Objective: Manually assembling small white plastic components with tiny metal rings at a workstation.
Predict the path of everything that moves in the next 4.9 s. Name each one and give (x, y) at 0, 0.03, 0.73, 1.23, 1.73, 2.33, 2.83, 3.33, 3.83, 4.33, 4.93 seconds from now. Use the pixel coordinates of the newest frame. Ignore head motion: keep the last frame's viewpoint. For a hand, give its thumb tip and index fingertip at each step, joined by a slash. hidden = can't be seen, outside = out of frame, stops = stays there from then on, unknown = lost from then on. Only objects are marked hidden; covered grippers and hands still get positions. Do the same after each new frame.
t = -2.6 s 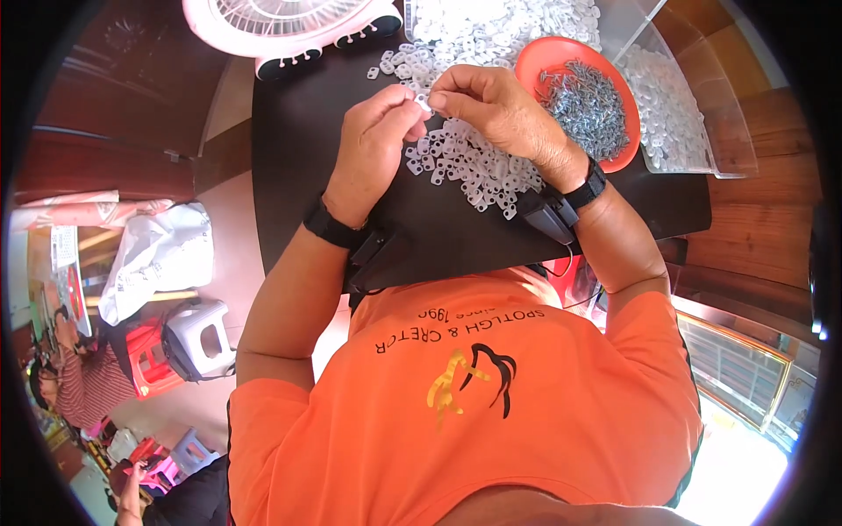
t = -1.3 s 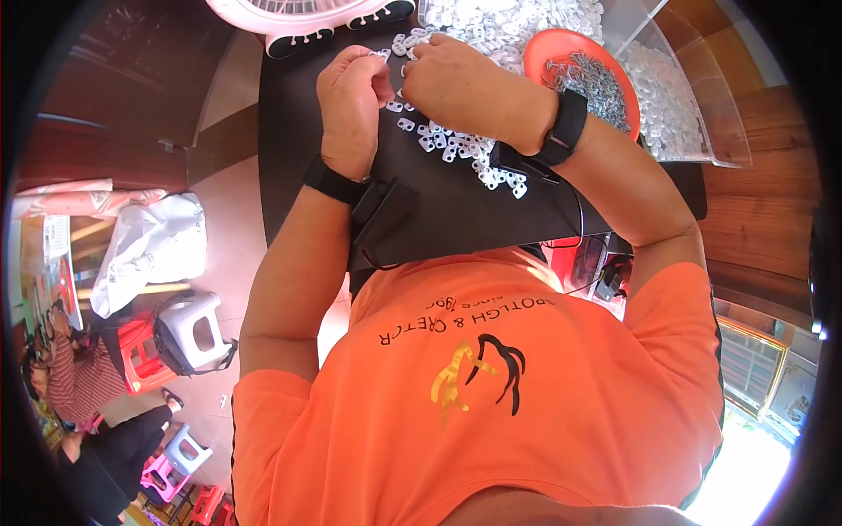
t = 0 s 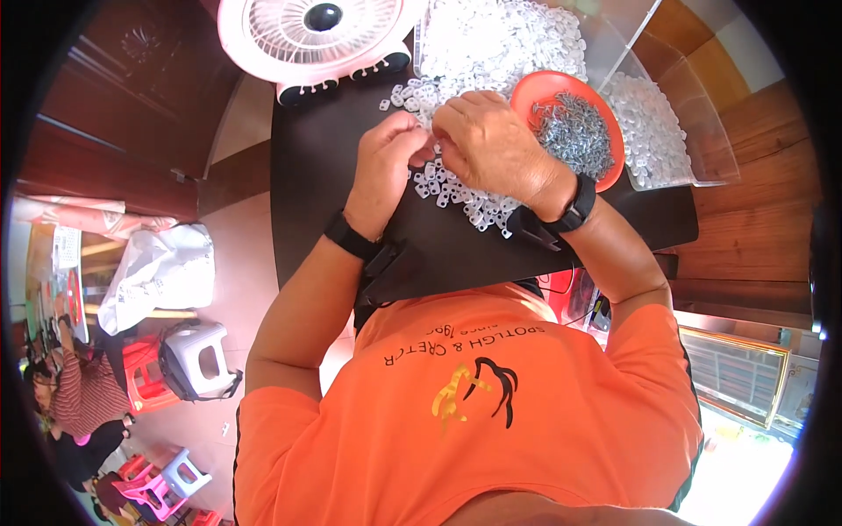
small white plastic plate with holes: hidden hidden (421, 127) (421, 134) (431, 143) (436, 147) (437, 147) (438, 149) (425, 132) (395, 118) (387, 115)
left hand: (421, 128)/(428, 137) (423, 131)/(430, 140) (414, 128)/(428, 136) (421, 139)/(421, 149) (427, 148)/(425, 160) (432, 150)/(427, 163) (431, 151)/(428, 163) (435, 155)/(430, 165) (423, 139)/(424, 152) (393, 120)/(401, 133) (386, 117)/(394, 125)
right hand: (453, 141)/(450, 130) (453, 142)/(451, 130) (441, 143)/(440, 135) (453, 121)/(449, 120) (447, 137)/(445, 133) (450, 142)/(450, 136) (454, 142)/(448, 135) (450, 145)/(451, 140) (475, 101)/(476, 101) (465, 122)/(459, 112) (448, 149)/(434, 134)

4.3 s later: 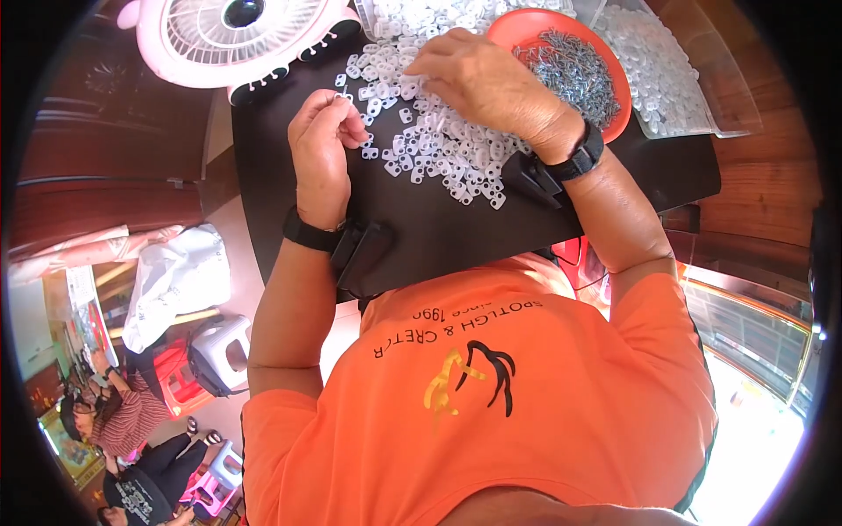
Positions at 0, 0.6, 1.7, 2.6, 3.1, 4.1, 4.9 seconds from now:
small white plastic plate with holes: (345, 97) (338, 95) (383, 109) (388, 117) (387, 113) hidden hidden
small white plastic cover piece: hidden hidden (403, 91) (398, 101) (388, 105) hidden hidden
left hand: (342, 100)/(355, 112) (337, 98)/(349, 104) (385, 116)/(392, 124) (388, 124)/(393, 138) (386, 121)/(395, 134) (377, 112)/(402, 127) (376, 112)/(397, 122)
right hand: (430, 84)/(420, 73) (415, 118)/(396, 104) (410, 87)/(394, 83) (407, 96)/(391, 91) (402, 116)/(384, 100) (400, 129)/(390, 109) (392, 129)/(384, 108)

